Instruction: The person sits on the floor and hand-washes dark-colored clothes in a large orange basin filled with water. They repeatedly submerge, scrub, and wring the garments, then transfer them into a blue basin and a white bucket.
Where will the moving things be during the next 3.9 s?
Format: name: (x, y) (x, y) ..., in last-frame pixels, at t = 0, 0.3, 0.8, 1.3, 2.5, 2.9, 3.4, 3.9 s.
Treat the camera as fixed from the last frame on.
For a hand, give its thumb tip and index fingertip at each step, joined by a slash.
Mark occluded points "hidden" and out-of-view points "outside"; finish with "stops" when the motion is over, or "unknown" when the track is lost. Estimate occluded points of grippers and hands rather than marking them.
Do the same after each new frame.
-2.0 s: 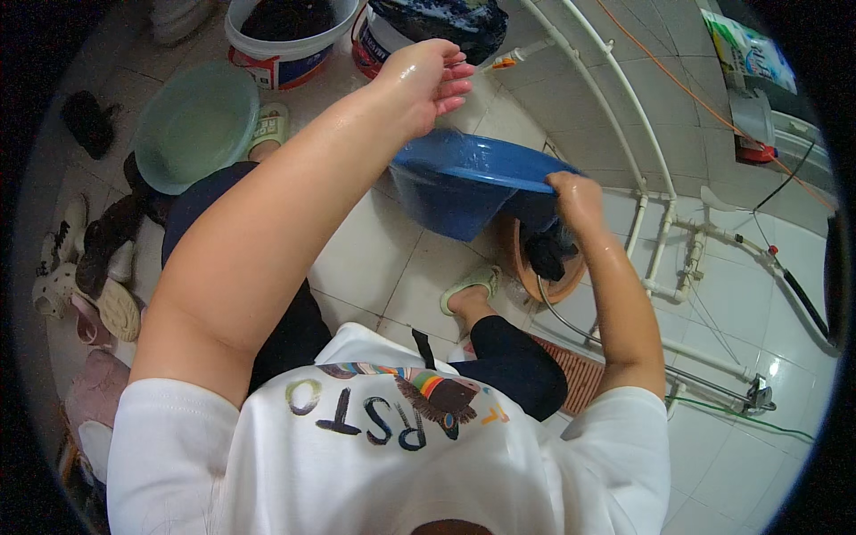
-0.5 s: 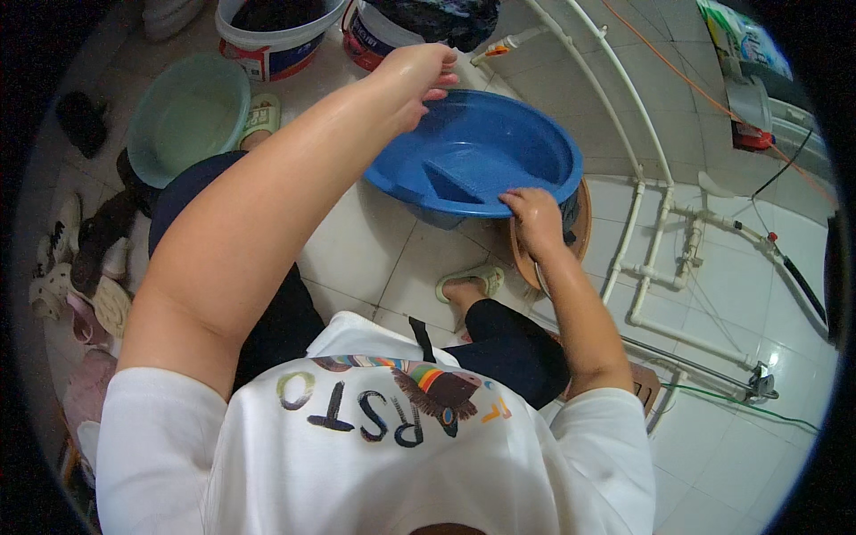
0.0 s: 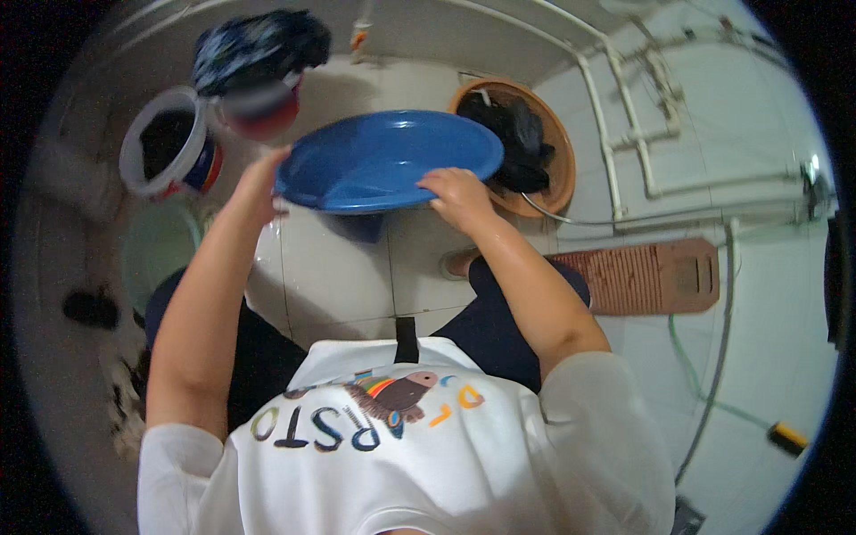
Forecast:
blue plastic basin: (385, 163) (378, 158) (364, 163) (511, 103) (519, 116) (524, 98) (502, 92) (505, 119)
large orange basin: (515, 147) (515, 147) (515, 147) (515, 147) (544, 208) (451, 186) (407, 189) (366, 210)
left hand: (287, 145)/(289, 155) (302, 194)/(293, 209) (291, 222)/(295, 230) (351, 169)/(359, 175) (434, 167)/(428, 170) (392, 180)/(387, 186) (313, 214)/(311, 220) (273, 253)/(277, 259)
right hand: (433, 202)/(423, 186) (436, 165)/(455, 131) (432, 157)/(421, 164) (581, 151)/(572, 141) (575, 155)/(562, 146) (582, 146)/(571, 138) (562, 139)/(557, 135) (554, 148)/(548, 144)

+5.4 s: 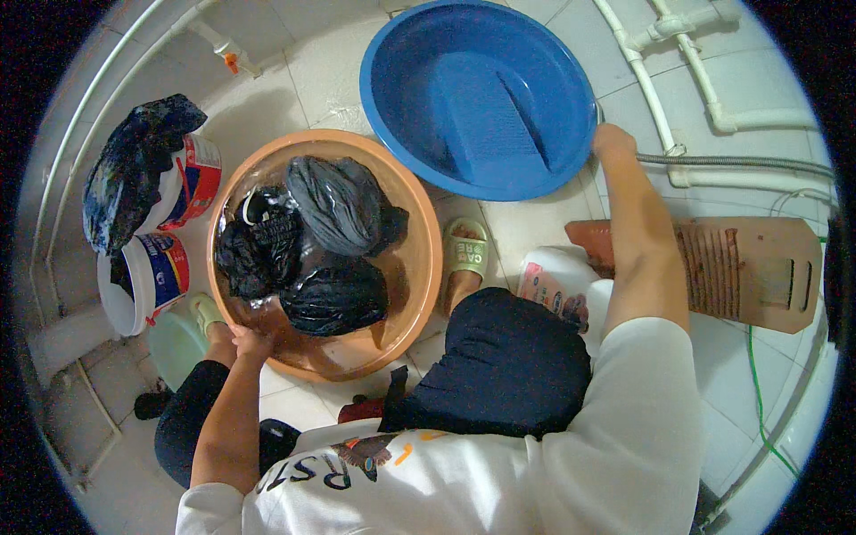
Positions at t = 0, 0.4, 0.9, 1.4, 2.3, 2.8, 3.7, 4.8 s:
flexible metal hose: (702, 160) (696, 181) (674, 161) (677, 187) (651, 197) (643, 182) (743, 151) (743, 151)
black garment with drawstring: (334, 297) (334, 297) (334, 297) (334, 297) (342, 246) (306, 284) (383, 256) (354, 249)
left hand: (276, 333)/(233, 326) (273, 342)/(240, 324) (268, 342)/(244, 317) (278, 312)/(249, 295) (333, 234)/(315, 215) (271, 324)/(266, 281) (360, 256)/(350, 241) (315, 285)/(304, 260)
right hand: (601, 136)/(602, 139) (596, 81)/(599, 78) (571, 146)/(573, 150) (585, 149)/(588, 150) (560, 162)/(567, 143) (543, 154)/(553, 137) (476, 183)/(473, 167) (377, 263)/(355, 233)

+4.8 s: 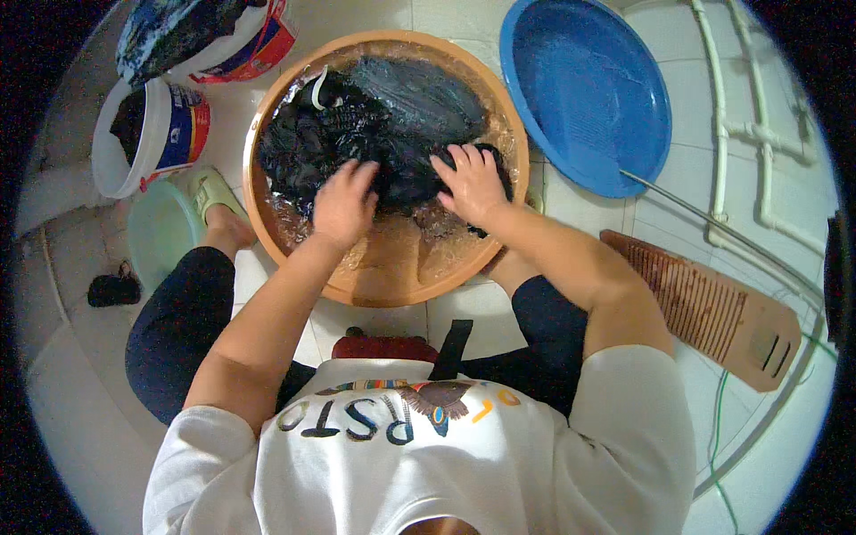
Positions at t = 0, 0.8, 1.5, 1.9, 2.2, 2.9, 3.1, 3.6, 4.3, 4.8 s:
black garment with drawstring: (421, 174) (427, 183) (377, 129) (386, 135) (385, 152) (377, 133) (391, 132) (396, 155) (151, 192) (157, 248)
left hand: (372, 195)/(368, 165) (395, 196)/(382, 155) (340, 202)/(336, 131) (326, 233)/(344, 167) (276, 280)/(331, 203) (239, 167)/(280, 108) (246, 151)/(294, 108) (295, 134)/(331, 137) (109, 207)/(99, 198) (83, 197)/(105, 165)
right hand: (445, 196)/(436, 158) (445, 178)/(450, 170) (383, 293)/(328, 231) (442, 155)/(398, 145) (468, 127)/(368, 116) (438, 113)/(329, 142) (409, 106)/(355, 105) (332, 180)/(352, 167) (332, 164)/(355, 123) (371, 152)/(384, 131)

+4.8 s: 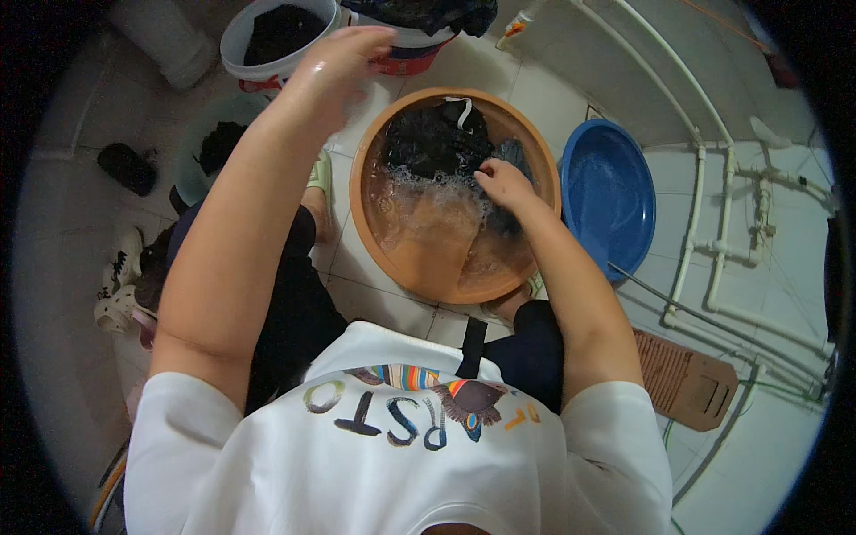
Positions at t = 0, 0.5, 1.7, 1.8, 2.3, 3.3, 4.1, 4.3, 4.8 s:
gray garment: (508, 181) (508, 181) (581, 169) (552, 179) (480, 197) (582, 152) (526, 162) (540, 203) (526, 169)
left hand: (387, 29)/(386, 32) (451, 36)/(459, 47) (491, 53)/(494, 68) (496, 61)/(495, 72) (503, 82)/(504, 95) (487, 198)/(493, 123) (538, 140)/(537, 127) (550, 188)/(560, 172) (507, 113)/(531, 133)
right hand: (477, 176)/(484, 167) (419, 191)/(413, 157) (635, 181)/(635, 159) (584, 190)/(587, 164) (485, 205)/(506, 198) (632, 122)/(623, 118) (558, 185)/(511, 191) (604, 180)/(550, 156) (593, 149)/(559, 145)

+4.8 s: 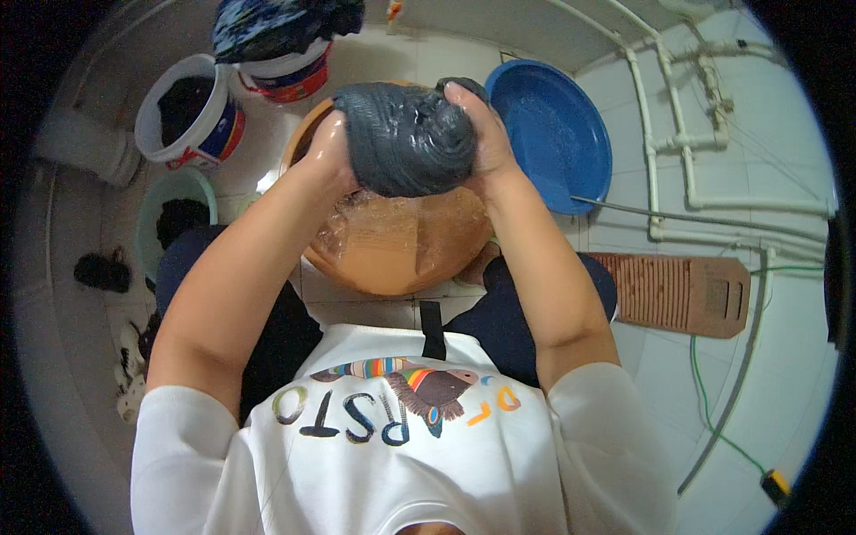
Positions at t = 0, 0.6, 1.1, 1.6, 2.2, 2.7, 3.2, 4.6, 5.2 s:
gray garment: (405, 138) (394, 176) (270, 142) (172, 226) stops
black garment: (316, 164) (316, 164) (316, 164) (316, 164) (316, 164) (316, 164) (316, 164) hidden (358, 163)
black garment with white strap: (364, 125) (364, 125) (364, 125) (364, 125) (377, 137) (385, 163) (474, 57) (381, 145) (378, 200)
left hand: (369, 94)/(401, 102) (373, 134)/(388, 142) (235, 107)/(242, 87) (191, 143)/(187, 116) (267, 130)/(260, 104) (297, 131)/(292, 107) (304, 145)/(302, 129) (279, 143)/(278, 117) (289, 141)/(286, 116)
right hand: (455, 87)/(427, 100) (372, 179)/(384, 163) (405, 134)/(409, 132) (401, 173)/(405, 169) (398, 183)/(398, 152) (439, 158)/(441, 152) (632, 1)/outside (424, 87)/(414, 86) (344, 181)/(342, 168)

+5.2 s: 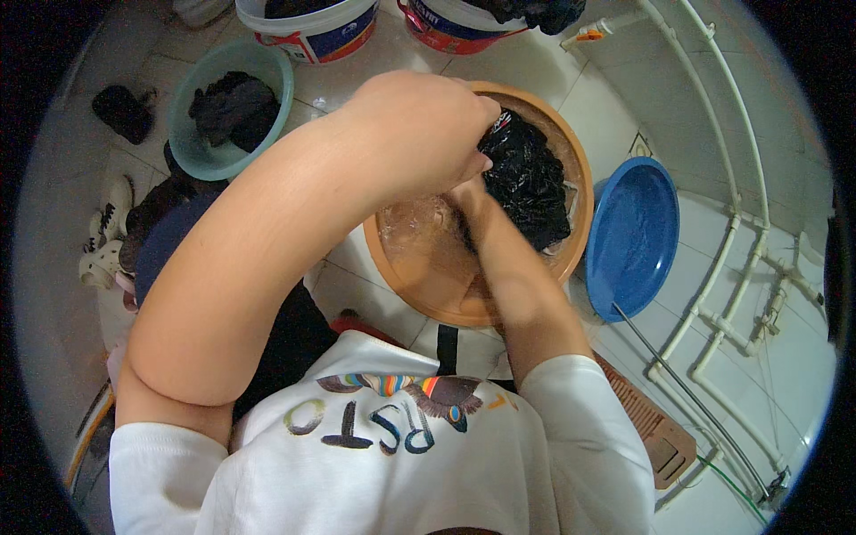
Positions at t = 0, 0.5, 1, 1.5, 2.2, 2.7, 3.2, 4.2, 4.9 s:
black garment: (471, 167) (477, 163) (704, 313) (617, 293) (600, 283) (594, 321) (577, 283) (214, 234) (214, 234)
black garment with white strap: (528, 181) (528, 181) (528, 181) (528, 181) (528, 181) (528, 181) (528, 181) (513, 186) (615, 220)
left hand: (468, 155)/(478, 114) (454, 141)/(457, 127) (515, 165)/(523, 101) (570, 276)/(602, 204) (570, 104)/(579, 133) (596, 213)/(585, 180) (552, 155)/(556, 180) (384, 46)/(369, 5) (471, 216)/(519, 142)
right hand: (436, 164)/(440, 147) (496, 162)/(502, 155) (753, 254)/(753, 207) (604, 206)/(556, 184) (605, 188)/(563, 143) (607, 200)/(561, 161) (575, 207)/(568, 197) (474, 259)/(499, 225) (703, 253)/(693, 226)

